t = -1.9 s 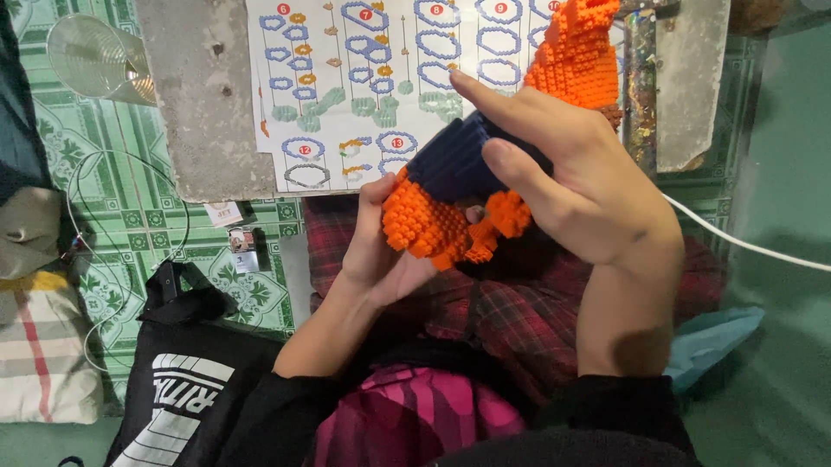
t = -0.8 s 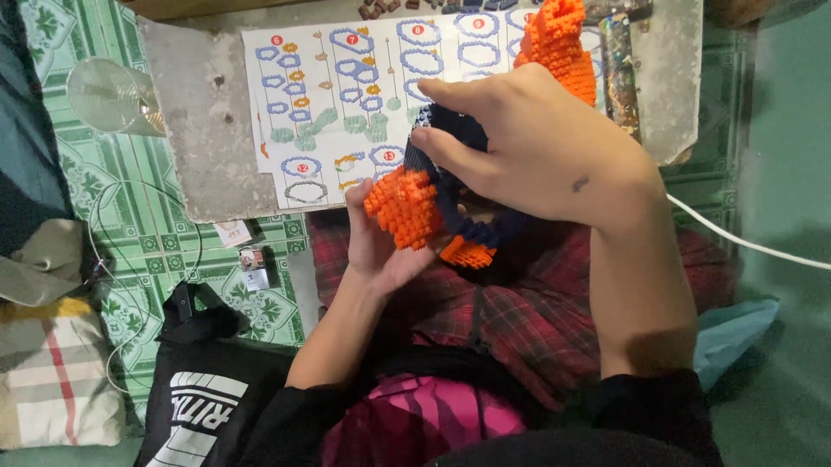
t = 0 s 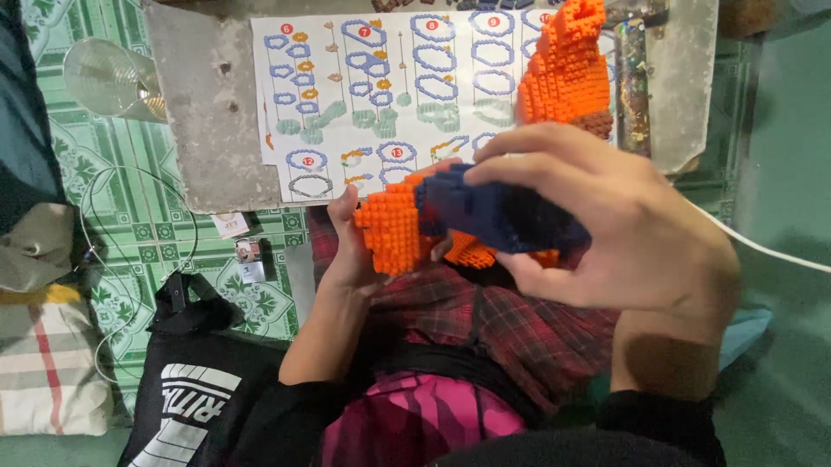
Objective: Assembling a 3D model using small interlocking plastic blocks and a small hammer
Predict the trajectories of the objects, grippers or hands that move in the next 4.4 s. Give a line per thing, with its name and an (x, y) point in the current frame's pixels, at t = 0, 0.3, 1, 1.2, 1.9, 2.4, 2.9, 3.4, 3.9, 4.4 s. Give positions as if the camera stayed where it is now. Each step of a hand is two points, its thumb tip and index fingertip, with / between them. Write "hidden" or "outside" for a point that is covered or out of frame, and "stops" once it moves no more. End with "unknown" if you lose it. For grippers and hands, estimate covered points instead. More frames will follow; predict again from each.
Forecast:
navy and orange block leg with hip ring: (461, 217) (462, 223) (460, 226) (465, 229) (471, 242) (441, 217) (447, 221) (471, 200) (467, 202) (459, 202)
left hand: (346, 185)/(453, 163) (369, 183)/(456, 164) (370, 205)/(439, 166) (360, 208)/(436, 167) (438, 278)/(434, 182) (408, 258)/(395, 163) (422, 259)/(400, 173) (442, 263)/(420, 176) (416, 267)/(430, 173) (411, 259)/(424, 173)
right hand: (520, 261)/(478, 174) (524, 272)/(472, 204) (520, 280)/(491, 238) (512, 263)/(496, 261) (516, 258)/(467, 297) (532, 406)/(533, 404) (465, 304)/(520, 177) (482, 237)/(535, 153) (469, 233)/(523, 148) (459, 238)/(509, 154)

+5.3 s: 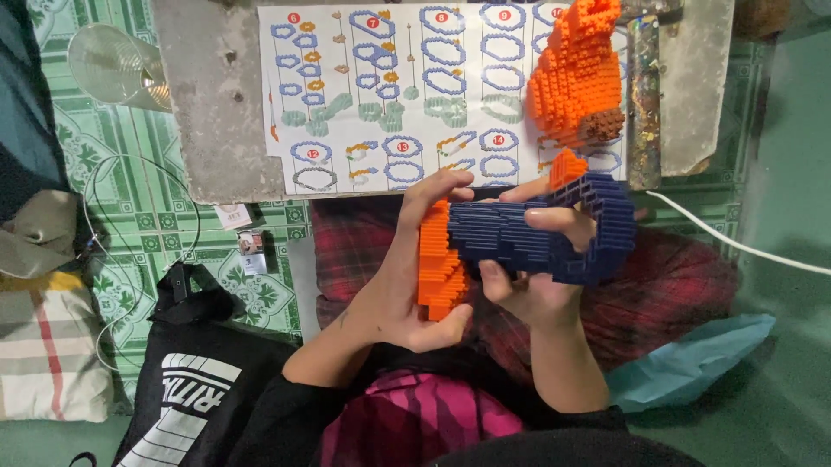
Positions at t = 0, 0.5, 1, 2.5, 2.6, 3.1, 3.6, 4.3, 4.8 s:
navy and orange block leg with hip ring: (506, 237) (521, 268) (482, 295) (270, 124) (274, 123) (307, 126) (331, 158) (333, 121) (325, 96)
navy block leg with orange foot: hidden hidden hidden (473, 245) (474, 247) (480, 249) (486, 213) (484, 201) (487, 196)
left hand: (462, 313)/(458, 183) (437, 305)/(474, 203) (424, 268)/(456, 271) (311, 162)/(195, 67) (315, 153)/(195, 64) (329, 141)/(258, 72) (297, 170)/(297, 97) (379, 161)/(280, 87) (371, 131)/(297, 77)
right hand: (486, 255)/(530, 215) (567, 252)/(499, 248) (456, 327)/(549, 264) (482, 274)/(479, 234) (482, 272)/(477, 236) (497, 280)/(506, 203) (525, 238)/(505, 173) (506, 222)/(506, 157) (510, 219)/(510, 152)

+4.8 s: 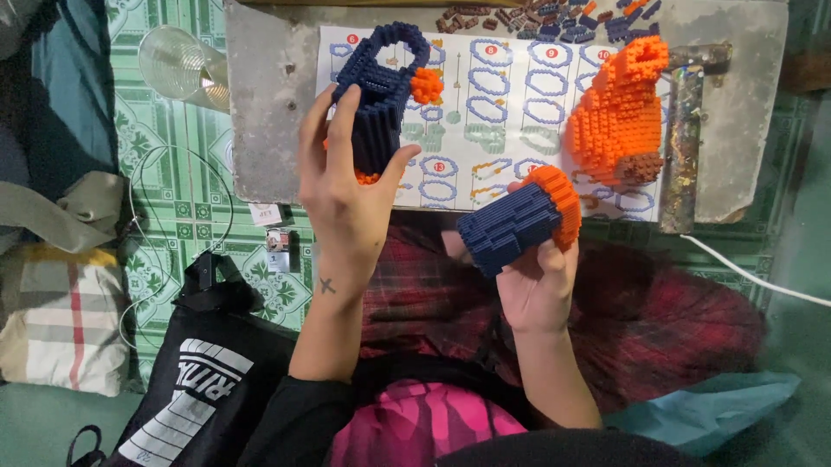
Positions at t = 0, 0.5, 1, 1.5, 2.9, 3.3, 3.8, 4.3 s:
navy and orange block leg with hip ring: (377, 110) (390, 98) (413, 92) (371, 139) (435, 263) (427, 251) (357, 200) (348, 145)
navy block leg with orange foot: (522, 221) (526, 218) (519, 225) (520, 206) (544, 234) (533, 230) (515, 174) (447, 113)
left hand: (413, 147)/(355, 92) (409, 135)/(360, 96) (466, 140)/(398, 16) (399, 169)/(373, 70) (429, 234)/(467, 214) (415, 223)/(449, 196) (352, 190)/(359, 119) (371, 151)/(324, 74)
right hand: (542, 244)/(545, 179) (553, 237)/(546, 183) (534, 254)/(563, 184) (547, 229)/(535, 175) (584, 254)/(559, 207) (586, 252)/(548, 207) (496, 230)/(585, 134) (425, 150)/(472, 92)

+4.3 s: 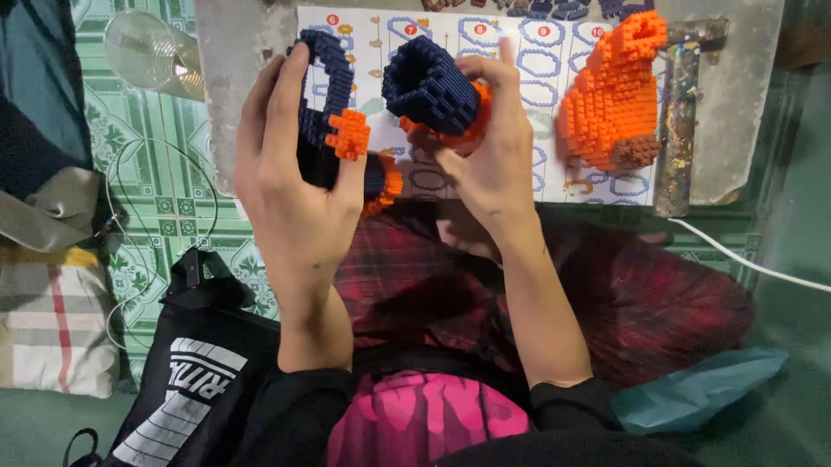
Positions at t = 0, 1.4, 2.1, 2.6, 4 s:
navy and orange block leg with hip ring: (335, 130) (495, 132) (497, 109) (499, 105) (497, 102)
navy block leg with orange foot: (438, 95) (438, 67) (442, 91) (440, 97) (433, 112)
left hand: (359, 137)/(305, 53) (412, 114)/outside (465, 141)/(458, 45) (462, 147)/(467, 53) (445, 156)/(453, 55)
right hand: (416, 134)/(463, 72) (470, 187)/(584, 101) (461, 155)/(502, 83) (493, 150)/(478, 86) (469, 140)/(466, 67)

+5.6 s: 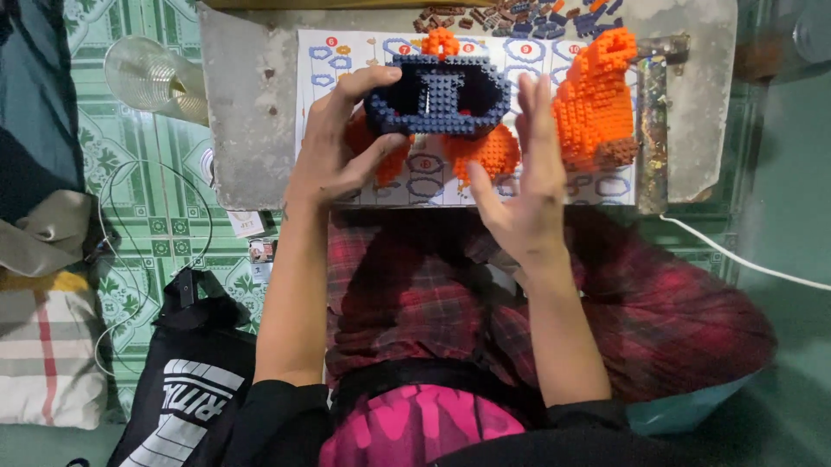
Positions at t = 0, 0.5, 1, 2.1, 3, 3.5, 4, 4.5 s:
navy and orange block leg with hip ring: (461, 106) (459, 93) (453, 99) (460, 85) (463, 107) (473, 98) (472, 92) (467, 111)
navy block leg with orange foot: (379, 130) (396, 116) (394, 120) (390, 102) (407, 120) (399, 108) (394, 117) (399, 123)
left hand: (406, 142)/(398, 80) (423, 138)/(414, 64) (429, 146)/(410, 53) (436, 133)/(414, 27) (425, 154)/(421, 68) (420, 153)/(406, 49) (416, 166)/(418, 96) (417, 183)/(417, 110)
right hand: (473, 163)/(540, 84) (427, 135)/(395, 70) (437, 127)/(405, 84) (436, 120)/(399, 68) (436, 83)/(416, 62) (442, 85)/(416, 53) (435, 94)/(419, 54) (445, 123)/(433, 86)

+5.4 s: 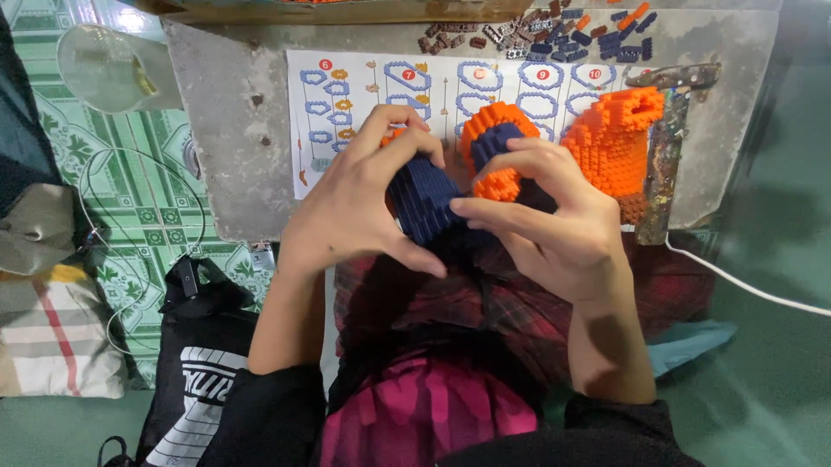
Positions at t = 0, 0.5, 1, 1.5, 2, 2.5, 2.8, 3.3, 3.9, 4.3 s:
navy and orange block leg with hip ring: (500, 162) (505, 154) (497, 160) (500, 160) (498, 156) (512, 161) (517, 162) (514, 155) (510, 150) (500, 141)
navy block leg with orange foot: (418, 192) (415, 180) (421, 186) (428, 186) (423, 186) (435, 191) (445, 192) (445, 183) (435, 166) (407, 138)
left hand: (445, 279)/(433, 171) (392, 221)/(437, 145) (402, 187)/(444, 152) (412, 229)/(452, 153) (447, 258)/(449, 166) (458, 266)/(466, 178) (463, 265)/(472, 180) (463, 251)/(475, 170) (457, 234)/(461, 151) (432, 152)/(442, 119)
right hand: (469, 225)/(460, 204) (472, 220)/(459, 196) (479, 228)/(465, 207) (487, 227)/(468, 204) (478, 237)/(459, 215) (474, 267)/(474, 222) (487, 272)/(485, 227) (485, 252)/(487, 217) (481, 225)/(493, 165) (460, 206)/(481, 143)

